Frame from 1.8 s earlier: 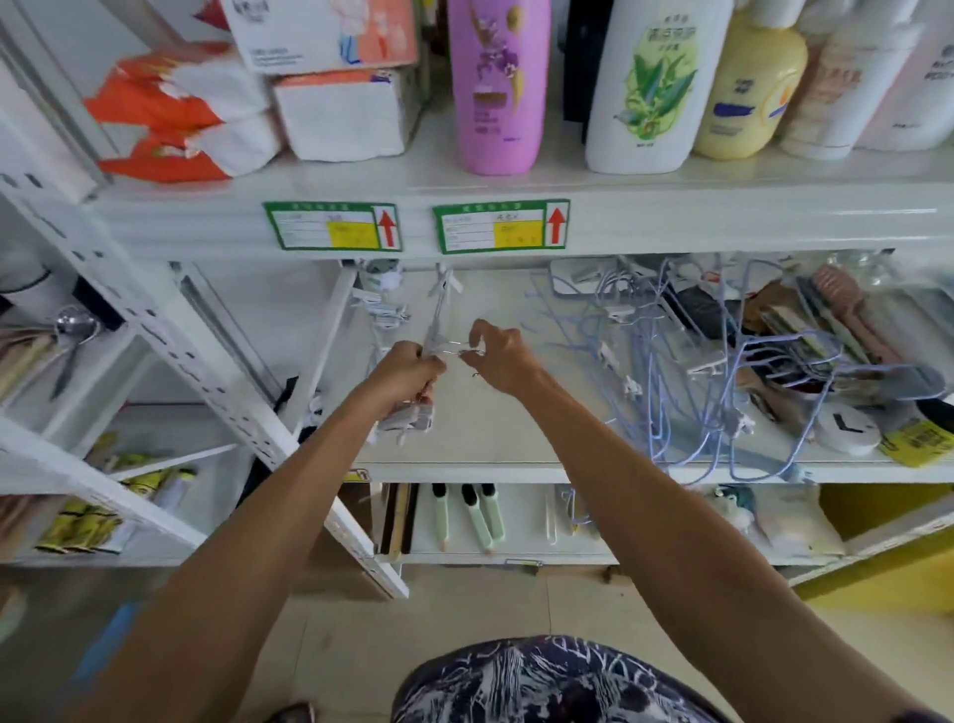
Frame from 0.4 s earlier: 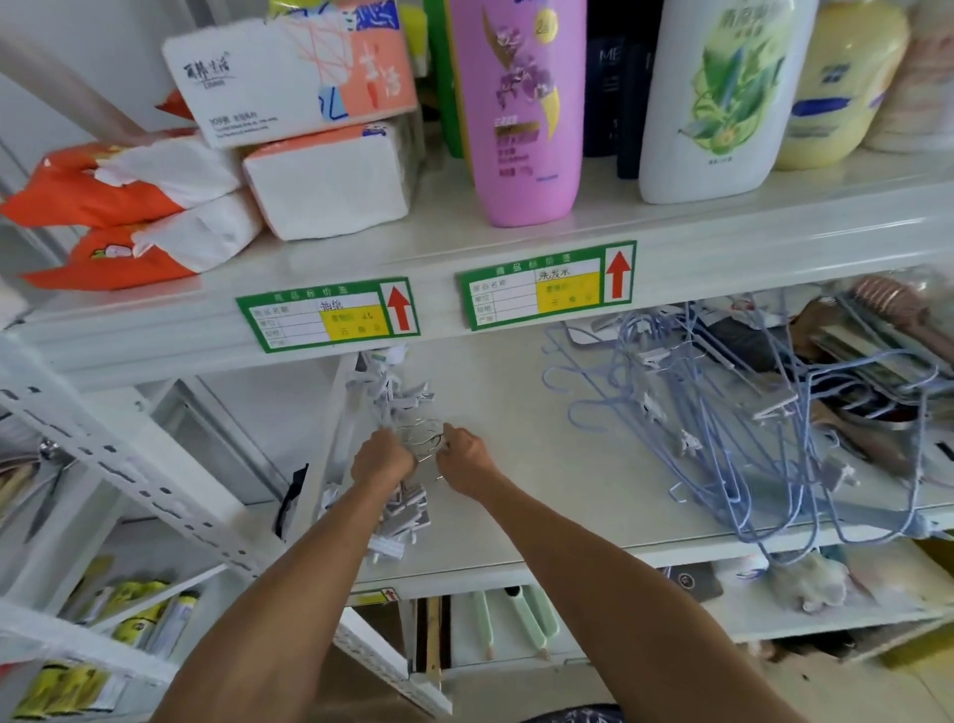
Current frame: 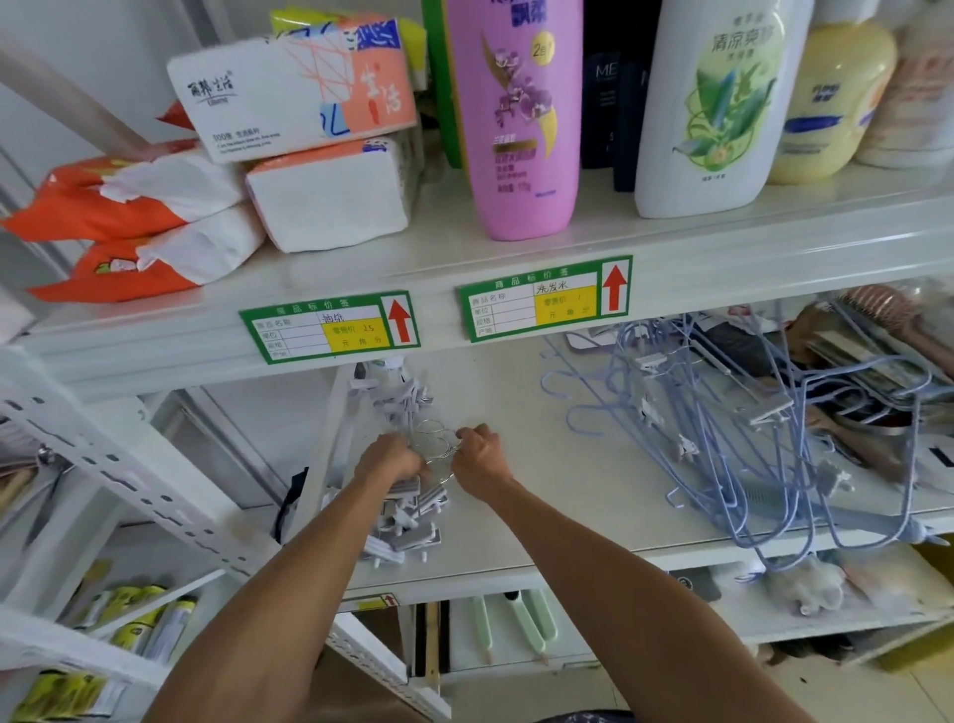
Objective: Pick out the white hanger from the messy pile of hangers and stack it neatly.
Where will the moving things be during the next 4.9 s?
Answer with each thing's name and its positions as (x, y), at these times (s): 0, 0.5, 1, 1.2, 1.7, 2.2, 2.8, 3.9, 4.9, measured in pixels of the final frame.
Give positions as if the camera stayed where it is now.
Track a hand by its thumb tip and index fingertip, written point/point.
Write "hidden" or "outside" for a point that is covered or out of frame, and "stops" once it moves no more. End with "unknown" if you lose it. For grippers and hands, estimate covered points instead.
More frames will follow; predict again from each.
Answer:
white clip hanger: hidden hidden hidden hidden hidden (732, 402) (512, 430) (411, 449) hidden
left hand: (428, 476)/(410, 461) (406, 457)/(396, 456) (425, 463)/(413, 467) (456, 430)/(415, 417) (713, 451)/(719, 466) (724, 422)/(728, 434) (513, 424)/(527, 429) (410, 433)/(390, 440) (671, 432)/(655, 443)
right hand: (467, 456)/(462, 442) (462, 465)/(456, 447) (551, 434)/(548, 420) (659, 404)/(642, 396) (738, 403)/(750, 400) (759, 369)/(753, 379) (566, 406)/(566, 430) (453, 458)/(452, 459) (752, 429)/(751, 421)

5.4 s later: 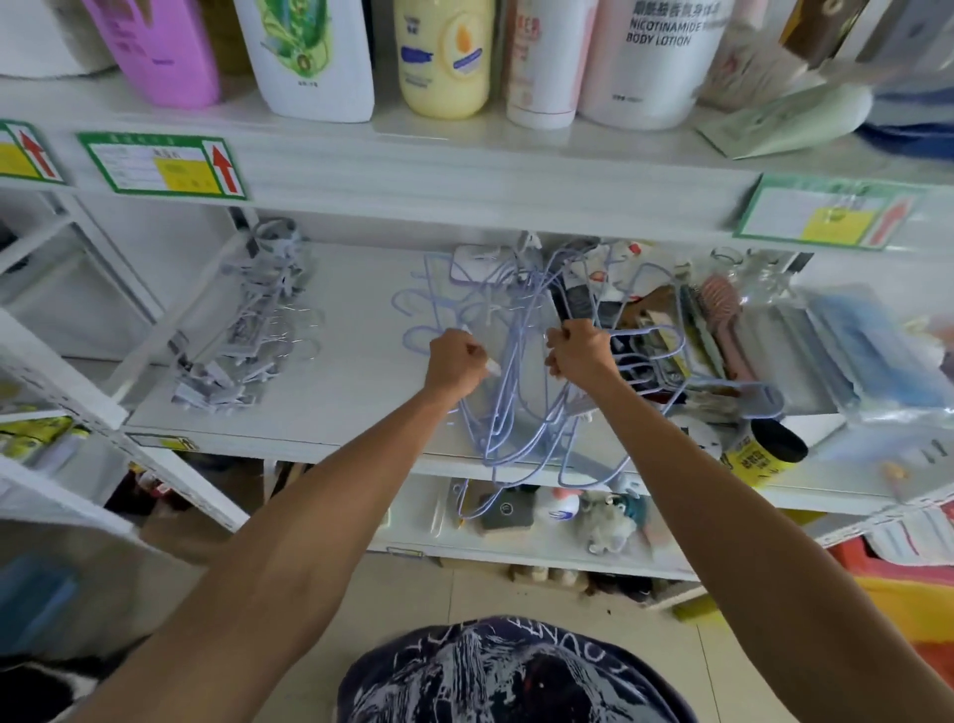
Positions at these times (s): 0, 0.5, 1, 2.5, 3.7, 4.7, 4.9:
white clip hanger: (489, 321) (518, 305) (488, 339) (508, 326) (495, 352) (507, 354) (504, 346)
white clip hanger: (555, 321) (633, 347) (579, 348) (601, 342) (598, 350) (591, 365) (590, 358)
tangled bunch of blue hangers: (529, 373) (549, 373) (526, 373) (541, 379) (540, 376) (545, 381) (547, 381)
left hand: (476, 361)/(478, 372) (503, 329)/(506, 338) (479, 390)/(479, 389) (499, 351)/(510, 353) (499, 377)/(499, 376) (506, 342)/(516, 345) (503, 334)/(511, 336)
right hand: (559, 334)/(554, 353) (627, 330)/(613, 352) (572, 347)/(560, 362) (610, 368)/(608, 372) (603, 372)/(603, 377) (593, 384)/(596, 394) (591, 385)/(591, 394)

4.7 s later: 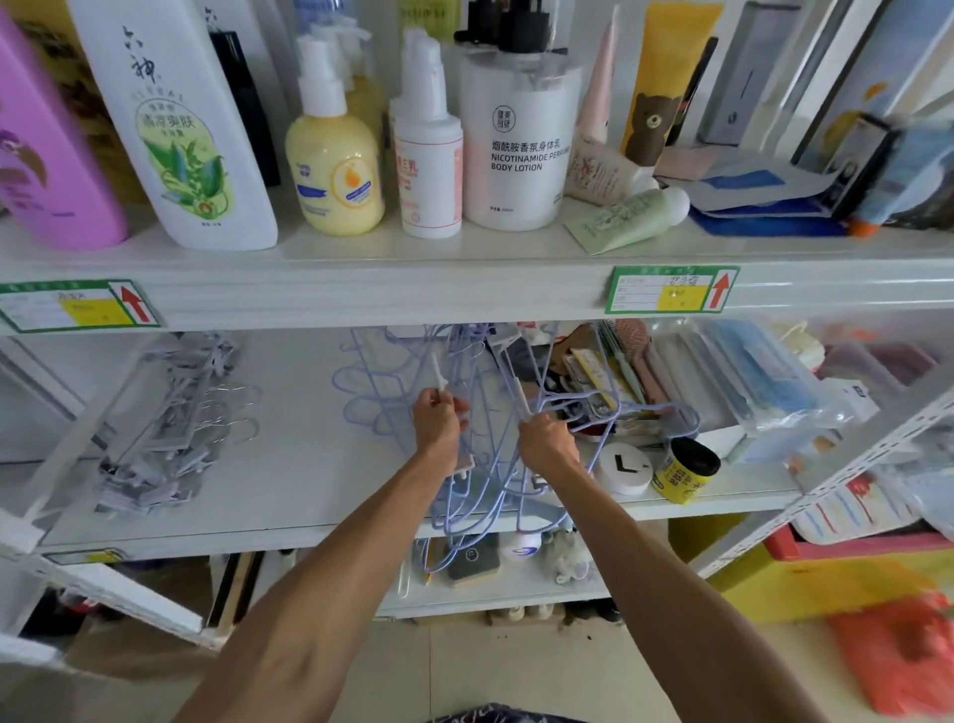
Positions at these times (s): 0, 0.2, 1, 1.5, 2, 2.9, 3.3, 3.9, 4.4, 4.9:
white clip hanger: (447, 410) (443, 402) (478, 392) (453, 377) (454, 403) (441, 396) (451, 413) (239, 410) (180, 402) (183, 412)
white clip hanger: (526, 410) (524, 403) (525, 407) (525, 406) (541, 399) (555, 379) (520, 388) (430, 417) stops
left hand: (445, 398)/(454, 400) (441, 390)/(449, 392) (485, 383)/(476, 381) (450, 363)/(450, 363) (435, 399)/(443, 400) (437, 397)/(449, 400) (452, 423)/(447, 436) (244, 375)/(250, 380) (188, 400)/(181, 389) (216, 409)/(178, 384)
right hand: (530, 428)/(534, 436) (528, 429)/(530, 436) (533, 432)/(538, 443) (541, 434)/(539, 440) (539, 412)/(542, 425) (561, 381)/(573, 394) (512, 388)/(518, 400) (259, 406)/(257, 426) (204, 429)/(180, 441) (192, 460)/(194, 443)

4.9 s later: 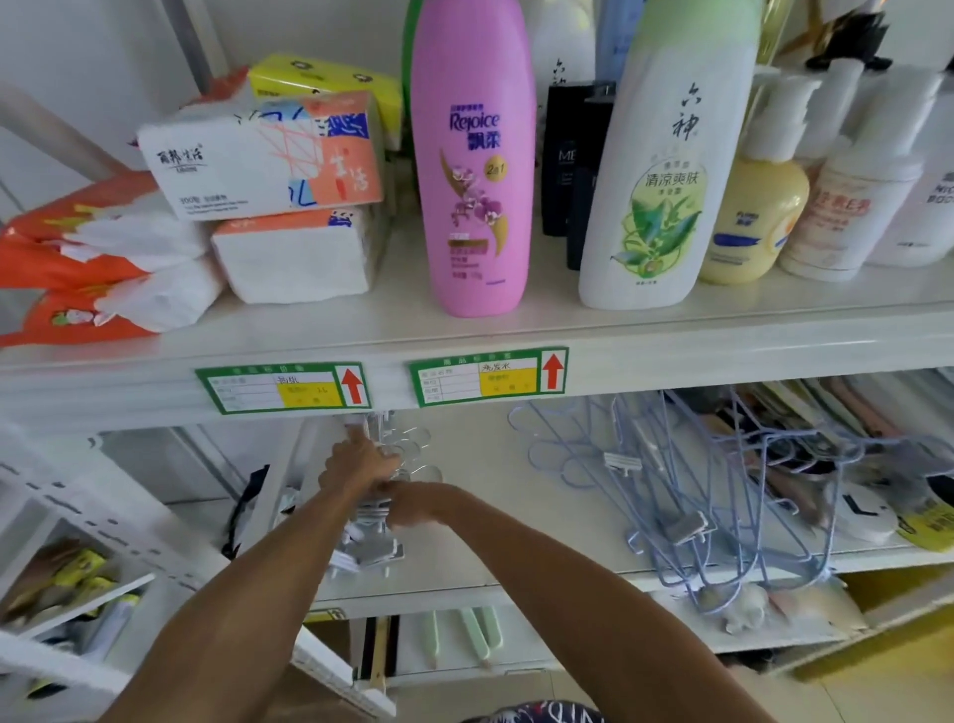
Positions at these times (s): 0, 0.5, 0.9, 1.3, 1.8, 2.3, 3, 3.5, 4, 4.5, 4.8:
white clip hanger: (666, 467) (666, 467) (661, 469) (691, 417) (743, 405) (736, 395) (708, 360) (633, 376) (446, 431) (373, 469) (370, 471)
white clip hanger: (620, 428) (620, 428) (620, 428) (625, 421) (652, 390) (636, 408) (633, 417) (610, 415) stops
left hand: (399, 457)/(353, 431) (404, 447)/(360, 424) (579, 462)/(564, 443) (614, 472)/(604, 468) (654, 426)/(641, 422) (654, 461)/(644, 448) (679, 471)/(671, 472) (612, 413)/(613, 416) (445, 459)/(453, 472) (351, 507)/(369, 516) (346, 488)/(343, 509)
right hand: (399, 514)/(388, 494) (509, 463)/(497, 455) (655, 478)/(670, 477) (683, 428)/(692, 455) (731, 411)/(724, 443) (715, 396)/(717, 426) (688, 359)/(682, 371) (620, 369)/(613, 391) (432, 435)/(431, 453) (355, 492)/(353, 513) (362, 481)/(362, 504)

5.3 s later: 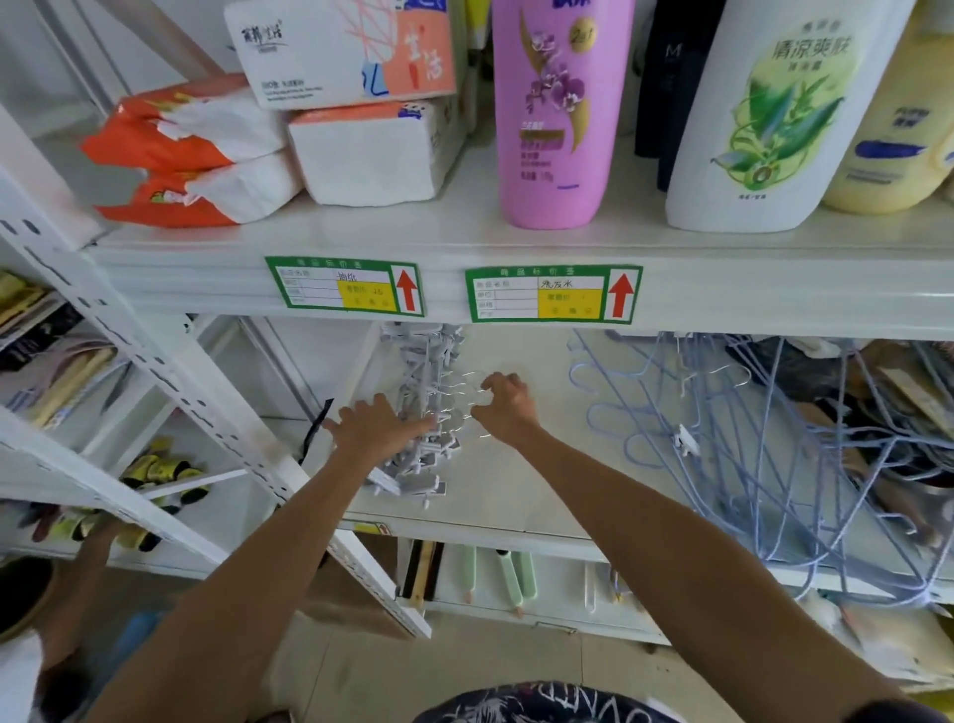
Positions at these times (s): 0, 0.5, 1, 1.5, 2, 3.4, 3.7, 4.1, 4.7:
white clip hanger: (686, 385) (686, 385) (686, 385) (686, 385) (686, 385) (705, 385) (714, 390) (724, 390) (720, 382)
left hand: (443, 420)/(377, 403) (444, 419)/(417, 427) (445, 427)/(425, 412) (432, 403)/(422, 396) (439, 402)/(412, 391) (688, 461)/(670, 469) (729, 464)/(699, 475) (729, 449)/(713, 458) (701, 432)/(687, 437)
right hand: (477, 411)/(484, 387) (444, 437)/(444, 368) (453, 451)/(441, 379) (427, 418)/(428, 373) (541, 388)/(535, 367) (709, 413)/(709, 414) (692, 419)/(700, 428) (696, 413)/(701, 423) (690, 369)/(690, 392)

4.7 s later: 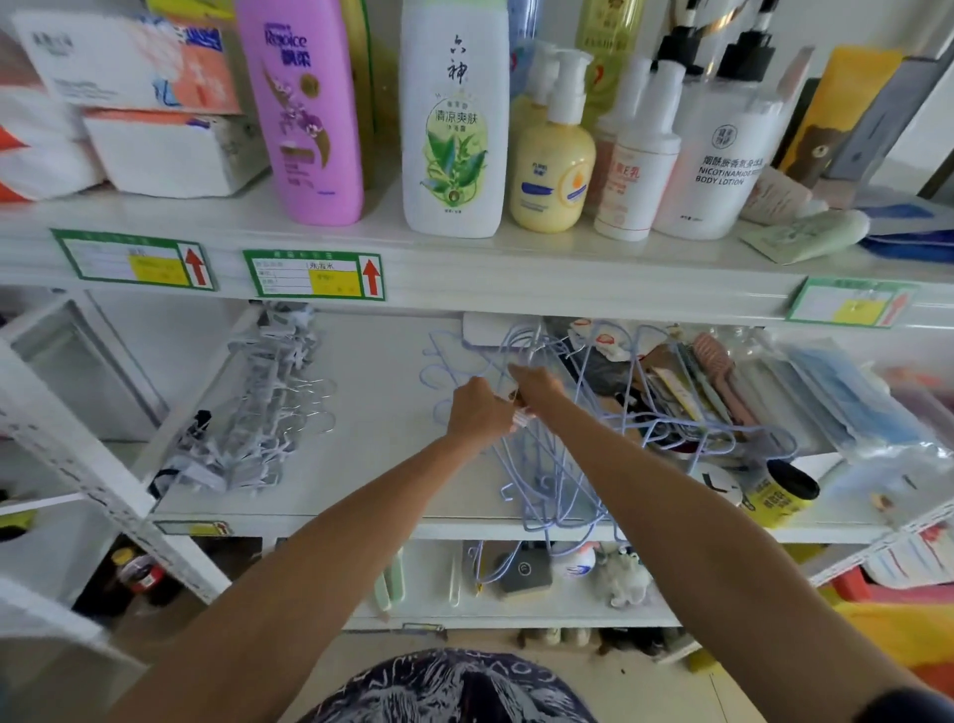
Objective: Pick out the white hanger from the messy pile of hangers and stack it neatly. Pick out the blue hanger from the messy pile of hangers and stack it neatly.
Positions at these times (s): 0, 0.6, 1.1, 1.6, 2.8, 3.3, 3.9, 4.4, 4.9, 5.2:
white clip hanger: (528, 376) (320, 366) (258, 390) (261, 393) hidden hidden hidden hidden hidden hidden
blue wire hanger: hidden hidden hidden hidden (513, 430) (513, 430) (525, 420) (510, 414) (489, 408) (496, 413)
left hand: (506, 413)/(498, 420) (296, 415)/(304, 423) (248, 402)/(233, 421) (239, 425)/(233, 438) (249, 422)/(207, 435) (422, 429)/(407, 436) (501, 452)/(495, 459) (489, 446)/(493, 448) (474, 434)/(487, 445) (501, 439)/(497, 451)
right hand: (509, 367)/(511, 387) (331, 348)/(329, 361) (258, 416)/(253, 428) (278, 425)/(273, 423) (309, 446)/(328, 436) (533, 428)/(546, 415) (617, 412)/(630, 425) (569, 346)/(567, 353) (489, 432)/(478, 435) (577, 410)/(568, 402)

